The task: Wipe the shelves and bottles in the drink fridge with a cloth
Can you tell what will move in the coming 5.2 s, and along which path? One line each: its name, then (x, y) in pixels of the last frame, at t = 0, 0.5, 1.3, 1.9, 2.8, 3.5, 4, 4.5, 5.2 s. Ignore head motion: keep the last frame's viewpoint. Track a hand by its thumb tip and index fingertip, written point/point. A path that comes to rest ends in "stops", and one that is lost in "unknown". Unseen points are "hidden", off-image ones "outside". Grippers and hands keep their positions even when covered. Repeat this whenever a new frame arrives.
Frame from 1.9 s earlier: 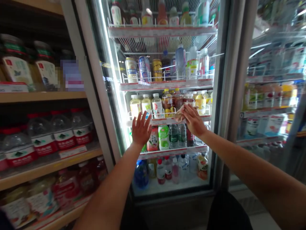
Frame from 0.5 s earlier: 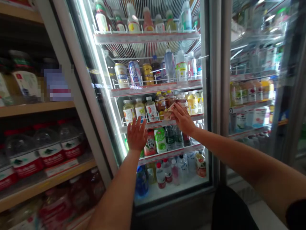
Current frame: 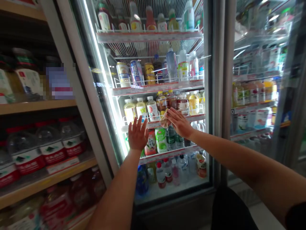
crumpled beige cleaning cloth: (165, 118) (167, 114) (163, 122) (161, 120) (158, 124) (149, 118) (156, 122) (162, 113) (164, 109)
left hand: (147, 129)/(147, 119) (147, 129)/(147, 119) (147, 129)/(147, 119) (147, 129)/(147, 119) (147, 129)/(145, 119) (155, 134)/(157, 124) (160, 131)/(161, 121) (164, 119)/(167, 108) (167, 114)/(168, 113)
right hand: (172, 121)/(163, 115) (174, 118)/(165, 111) (170, 124)/(161, 119) (168, 123)/(160, 116) (165, 126)/(157, 121) (153, 123)/(153, 109) (186, 113)/(183, 103) (190, 115)/(185, 105) (190, 117)/(186, 106)

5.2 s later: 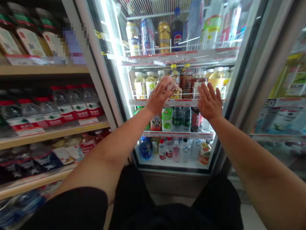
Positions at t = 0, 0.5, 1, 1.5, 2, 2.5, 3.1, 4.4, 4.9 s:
crumpled beige cleaning cloth: (169, 86) (168, 95) (170, 86) (164, 84) (155, 89) (158, 94) (165, 99) (162, 98) (158, 95)
left hand: (171, 93)/(174, 91) (168, 106)/(174, 101) (168, 95)/(177, 83) (163, 96)/(172, 86) (154, 97)/(161, 88) (156, 102)/(165, 92) (160, 105)/(173, 101) (159, 104)/(168, 99) (158, 103)/(166, 95)

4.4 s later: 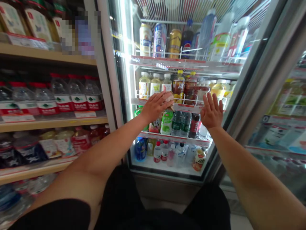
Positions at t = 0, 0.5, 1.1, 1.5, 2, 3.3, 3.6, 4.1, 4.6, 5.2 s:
crumpled beige cleaning cloth: (167, 100) (164, 97) (163, 100) (161, 100) (172, 102) (167, 100) (169, 102) (176, 94) (175, 100) (180, 98)
left hand: (163, 107)/(174, 102) (163, 104)/(172, 98) (161, 107)/(169, 100) (158, 106)/(168, 100) (167, 105)/(174, 95) (148, 108)/(148, 97) stops
right hand: (203, 108)/(203, 95) (203, 108)/(203, 95) (203, 108)/(204, 95) (203, 108)/(203, 95) (179, 104)/(178, 88) (172, 103)/(165, 90) (173, 106)/(167, 95) (180, 101)/(176, 88) (180, 105)/(175, 92) (184, 104)/(180, 90)

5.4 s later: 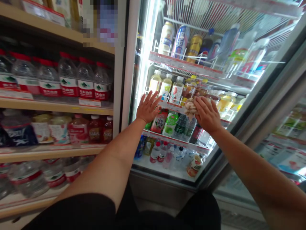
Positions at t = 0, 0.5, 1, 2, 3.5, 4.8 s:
crumpled beige cleaning cloth: (191, 107) (202, 111) (202, 125) (180, 122) (172, 112) (181, 123)
right hand: (196, 111)/(194, 99) (205, 116)/(206, 103) (208, 128)/(205, 118) (186, 126)/(181, 115) (179, 118)/(175, 106) (189, 124)/(183, 114)

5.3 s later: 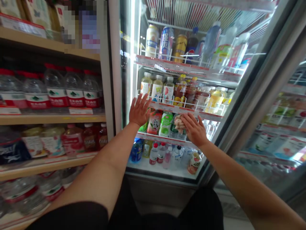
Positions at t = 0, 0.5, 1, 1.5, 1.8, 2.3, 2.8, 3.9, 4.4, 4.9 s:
crumpled beige cleaning cloth: (180, 123) (183, 125) (189, 124) (191, 123) (191, 123) (189, 120) (186, 119) (183, 117) (180, 118) (180, 119)
right hand: (186, 126)/(180, 117) (191, 128)/(185, 119) (195, 127)/(191, 117) (197, 125)/(193, 115) (196, 125)/(194, 114) (195, 123)/(191, 111) (192, 123)/(188, 112) (189, 120)/(185, 109) (188, 121)/(183, 109) (187, 121)/(182, 111)

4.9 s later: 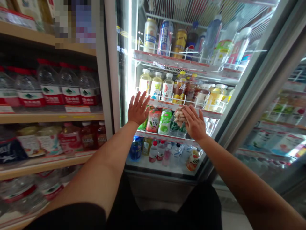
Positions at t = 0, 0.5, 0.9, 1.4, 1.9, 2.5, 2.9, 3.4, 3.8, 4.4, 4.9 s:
crumpled beige cleaning cloth: (180, 116) (181, 116) (179, 116) (177, 117) (175, 119) (175, 119) (179, 115) (177, 118) (178, 115) (173, 117) (170, 118)
right hand: (187, 119)/(182, 108) (188, 119)/(182, 108) (186, 119)/(181, 108) (185, 120)/(180, 108) (182, 121)/(177, 110) (181, 121)/(176, 111) (185, 117)/(181, 106) (184, 121)/(178, 111) (184, 118)/(179, 107) (179, 119)/(174, 108) (177, 120)/(171, 109)

